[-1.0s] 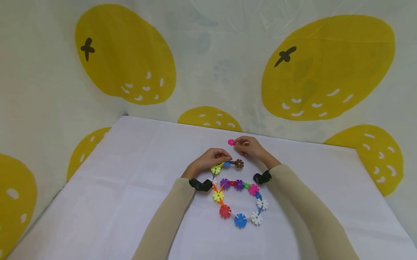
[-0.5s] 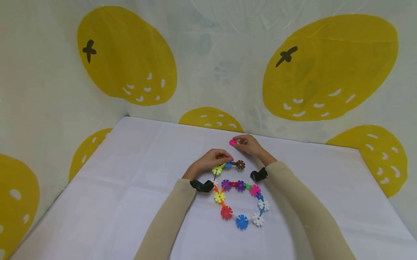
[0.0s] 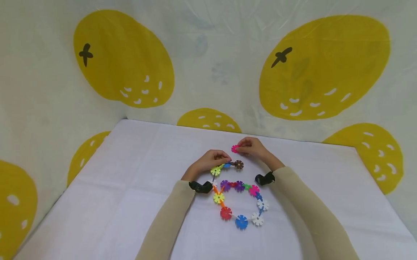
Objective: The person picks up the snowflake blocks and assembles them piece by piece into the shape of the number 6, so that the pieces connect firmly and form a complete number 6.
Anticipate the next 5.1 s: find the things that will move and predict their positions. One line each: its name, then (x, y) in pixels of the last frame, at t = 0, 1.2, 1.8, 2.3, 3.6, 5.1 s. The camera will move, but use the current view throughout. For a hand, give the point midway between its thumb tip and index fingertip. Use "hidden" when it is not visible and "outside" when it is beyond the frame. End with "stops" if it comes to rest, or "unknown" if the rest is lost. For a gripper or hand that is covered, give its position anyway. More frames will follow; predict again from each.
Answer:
pink snowflake block: (235, 149) (248, 165) (246, 165) (245, 165) (244, 166) (255, 158)
multicolored snowflake block assembly: (238, 186) (238, 186) (238, 186) (238, 186) (237, 186) (242, 173)
left hand: (234, 161) (234, 161) (234, 161) (233, 162) (233, 161) (225, 147)
right hand: (242, 148) (254, 166) (253, 167) (252, 168) (250, 167) (261, 161)

